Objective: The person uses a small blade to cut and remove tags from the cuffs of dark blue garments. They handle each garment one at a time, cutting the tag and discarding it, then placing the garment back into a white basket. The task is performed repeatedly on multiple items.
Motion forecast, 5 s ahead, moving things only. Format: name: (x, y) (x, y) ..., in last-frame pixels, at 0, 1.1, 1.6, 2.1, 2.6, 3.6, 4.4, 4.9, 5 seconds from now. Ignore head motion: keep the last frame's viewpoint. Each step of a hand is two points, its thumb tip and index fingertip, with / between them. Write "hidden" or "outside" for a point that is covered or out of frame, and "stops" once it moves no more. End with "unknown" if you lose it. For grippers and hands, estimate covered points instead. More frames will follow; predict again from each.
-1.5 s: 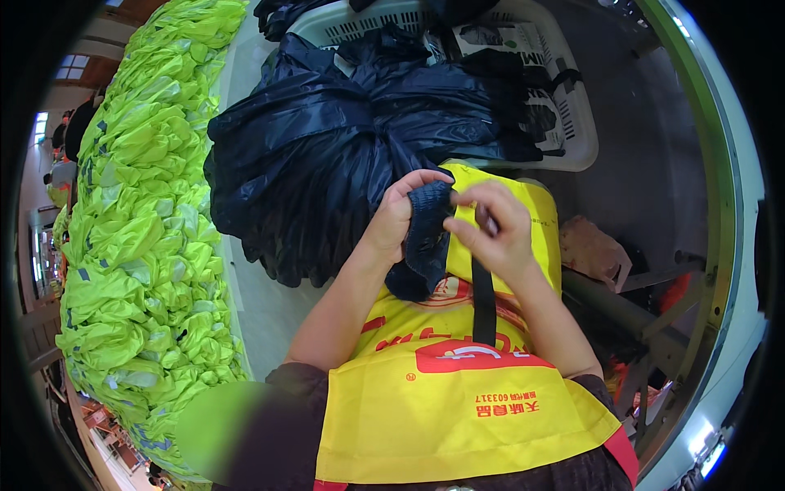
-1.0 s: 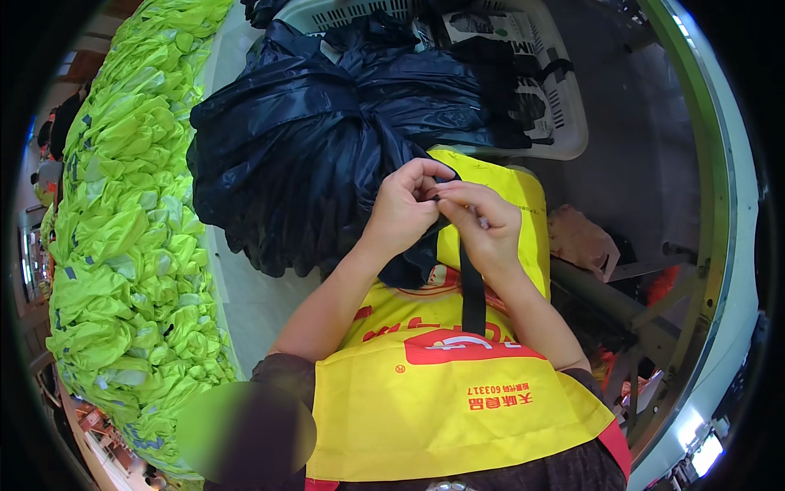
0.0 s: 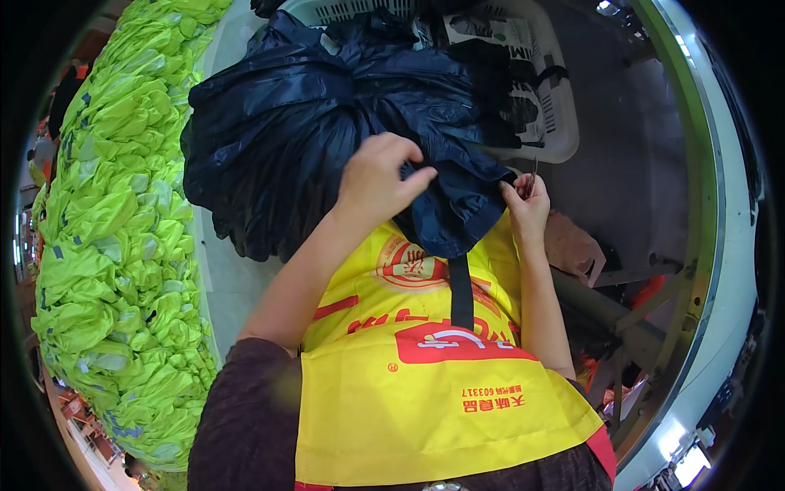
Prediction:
small metal thread snips: (532, 179) (438, 127) (431, 159) (414, 154) (486, 234) (496, 135) (456, 169) (462, 169) (438, 168)
dark blue garment with elastic band: (451, 203) (426, 195) (429, 196) (428, 202) (441, 199) (432, 163) (446, 169) (437, 167) (428, 167)
left hand: (422, 179)/(409, 158) (398, 155)/(393, 157) (399, 150)/(396, 151) (399, 154)/(398, 157) (387, 229)/(400, 206) (394, 167)/(398, 160) (423, 187)/(438, 176) (415, 182)/(420, 179) (416, 188)/(418, 185)
right hand: (502, 184)/(515, 185) (438, 128)/(426, 143) (433, 169)/(443, 161) (422, 163)/(434, 161) (480, 245)/(486, 226) (481, 138)/(487, 148) (436, 163)/(443, 162) (444, 164)/(449, 159) (434, 168)/(438, 167)

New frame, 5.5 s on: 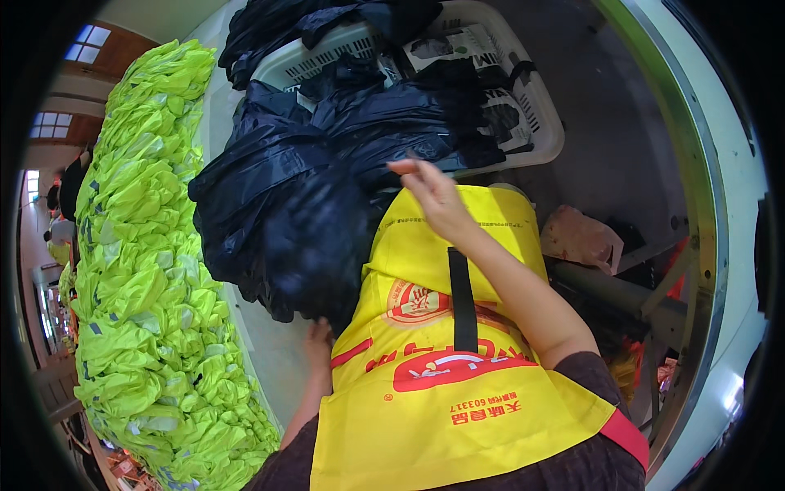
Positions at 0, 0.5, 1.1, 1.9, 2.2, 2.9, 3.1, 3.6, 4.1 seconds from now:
small metal thread snips: (415, 164) (352, 247) (487, 141) (452, 111) (423, 140) (399, 221) (436, 208) (346, 177) (360, 136)
dark blue garment with elastic band: (321, 243) (340, 239) (359, 300) stops
dark blue garment with elastic band: (423, 141) (423, 141) (394, 150) (390, 124) (356, 133) (353, 190) (355, 195) (351, 213) (345, 211)
left hand: (317, 317)/(320, 318) (304, 162)/(311, 157) (346, 114)/(307, 114) (360, 184)/(370, 174) (412, 226)/(411, 194) (334, 219)/(323, 192) (338, 216)/(336, 189) (349, 238)/(354, 221) (342, 242)/(347, 227)
right hand: (403, 181)/(393, 170) (350, 258)/(338, 250) (473, 148)/(465, 149) (434, 114)/(440, 119) (400, 179)/(389, 152) (375, 247)/(379, 222) (412, 220)/(417, 216) (364, 179)/(350, 170) (354, 167)/(359, 152)

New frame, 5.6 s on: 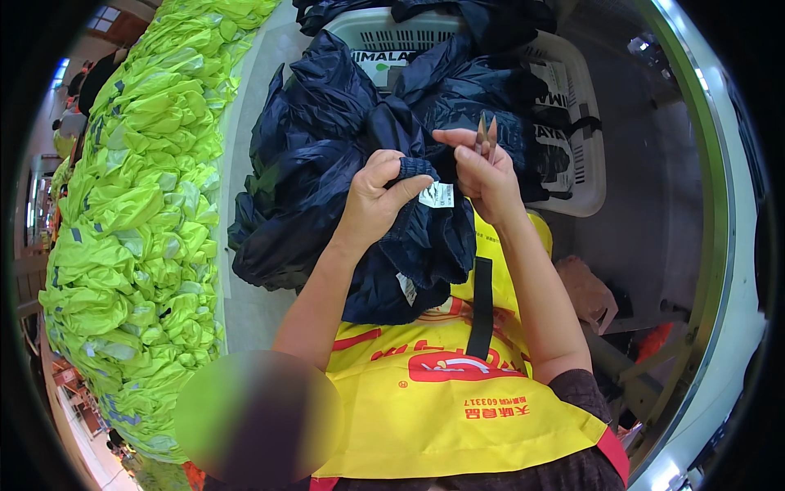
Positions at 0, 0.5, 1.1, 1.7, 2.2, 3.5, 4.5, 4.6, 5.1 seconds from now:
small metal thread snips: (486, 137) (457, 165) (466, 153) (447, 182) (441, 181) (432, 184) (455, 158) (458, 156) (458, 182)
dark blue garment with elastic band: (423, 203) (427, 219) (428, 214) (426, 213) (429, 214) (429, 227) (428, 208) (427, 207) (373, 178)
left hand: (427, 187)/(418, 178) (429, 188)/(428, 174) (433, 187)/(438, 178) (431, 192)/(432, 193) (431, 201)/(431, 198) (434, 213)/(438, 199) (425, 223)/(425, 211) (423, 225)/(420, 213) (312, 193)/(310, 175)
right hand: (449, 161)/(435, 142) (428, 169)/(422, 153) (438, 159)/(434, 156) (459, 191)/(457, 185) (452, 189)/(452, 187) (428, 174)/(437, 176) (450, 161)/(451, 174) (441, 169)/(436, 163) (449, 168)/(437, 158)

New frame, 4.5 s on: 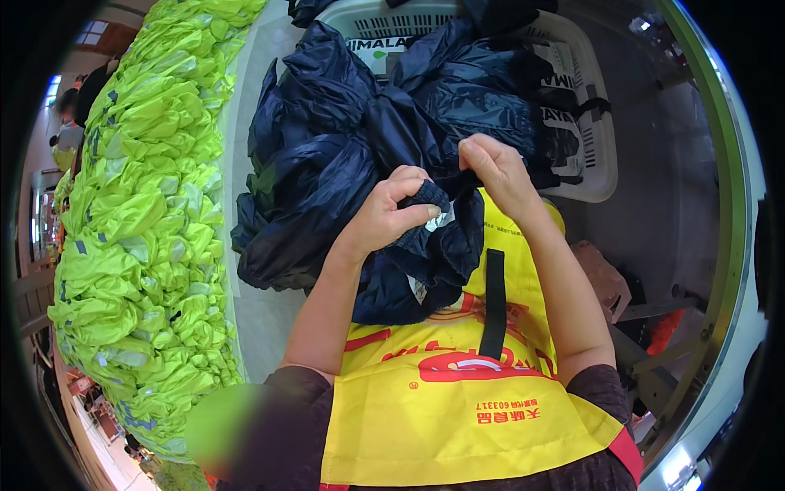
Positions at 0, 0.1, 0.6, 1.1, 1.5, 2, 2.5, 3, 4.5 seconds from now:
small metal thread snips: (463, 148) (465, 145) (466, 174) (430, 235) (435, 187) (448, 140) (451, 155) (421, 178) (488, 211)
dark blue garment with elastic band: (435, 203) (434, 201) (376, 174) (404, 191) (414, 209) (415, 206) (418, 208) (418, 214) (388, 179)
left hand: (433, 218)/(433, 206) (431, 221)/(428, 208) (312, 192)/(309, 174) (389, 155)/(403, 141) (413, 167)/(426, 151) (406, 167)/(426, 153) (404, 168)/(424, 155) (409, 179)/(432, 157) (290, 180)/(285, 162)
right hand: (457, 152)/(458, 165) (447, 161)/(442, 154) (456, 159)/(443, 149) (433, 230)/(419, 216) (412, 200)/(407, 170) (419, 153)/(408, 151) (427, 143)/(425, 144) (427, 187)/(442, 190) (478, 218)/(491, 209)

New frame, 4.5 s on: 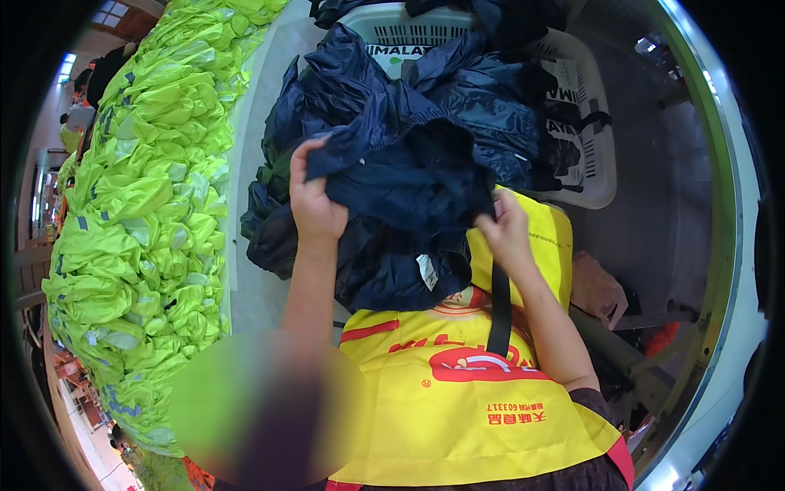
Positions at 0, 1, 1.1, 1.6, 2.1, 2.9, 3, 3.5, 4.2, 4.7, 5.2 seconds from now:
small metal thread snips: (495, 204) (538, 197) (541, 197) (542, 195) (527, 203) (466, 130) (466, 131) (475, 136) (468, 133) (424, 120) (429, 117)
dark blue garment with elastic band: (405, 166) (419, 170) (422, 171) (434, 163) (434, 171) (407, 169) (408, 169) (414, 174) (414, 173) (402, 176) (403, 172)
left hand: (312, 159)/(309, 142) (353, 220)/(368, 205) (363, 224)/(379, 207) (422, 211)/(429, 200) (403, 157)/(387, 135) (357, 118)/(356, 119) (360, 117)/(359, 114) (376, 153)/(400, 140) (395, 115)/(393, 101) (393, 126)/(391, 111) (390, 112)/(387, 111)
right hand: (485, 210)/(498, 202) (530, 206)/(532, 197) (528, 203)/(532, 196) (527, 207)/(532, 198) (520, 221)/(520, 203) (451, 128)/(455, 133) (451, 130)/(454, 134) (459, 136)/(469, 142) (450, 135)/(449, 136) (408, 127)/(415, 125) (414, 118)/(420, 120)

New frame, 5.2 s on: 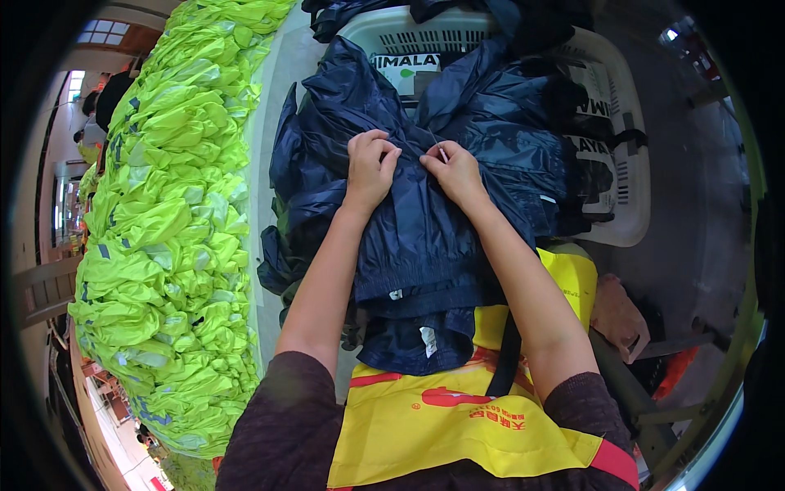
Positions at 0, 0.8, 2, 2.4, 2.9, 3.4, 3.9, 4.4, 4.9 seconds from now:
small metal thread snips: (442, 153) (399, 147) (501, 219) (562, 228) (610, 238) (604, 247) (603, 249) (610, 250) (526, 262)
dark blue garment with elastic band: (415, 221) (411, 224) (432, 199) (506, 194) (508, 213) (506, 197) (509, 199) (512, 201) (495, 209)
left hand: (397, 152)/(393, 150) (385, 148)/(381, 149) (401, 195)/(406, 181) (455, 233)/(454, 214) (442, 227)/(438, 223) (464, 178)/(453, 178) (468, 237)/(471, 230) (454, 252)/(452, 248) (452, 271)/(451, 267)
right hand: (424, 157)/(432, 156) (412, 150)/(416, 147) (479, 228)/(491, 214) (585, 220)/(573, 213) (594, 235)/(588, 226) (586, 238)/(577, 236) (587, 238)/(577, 235) (596, 242)/(590, 241) (535, 263)/(523, 283)

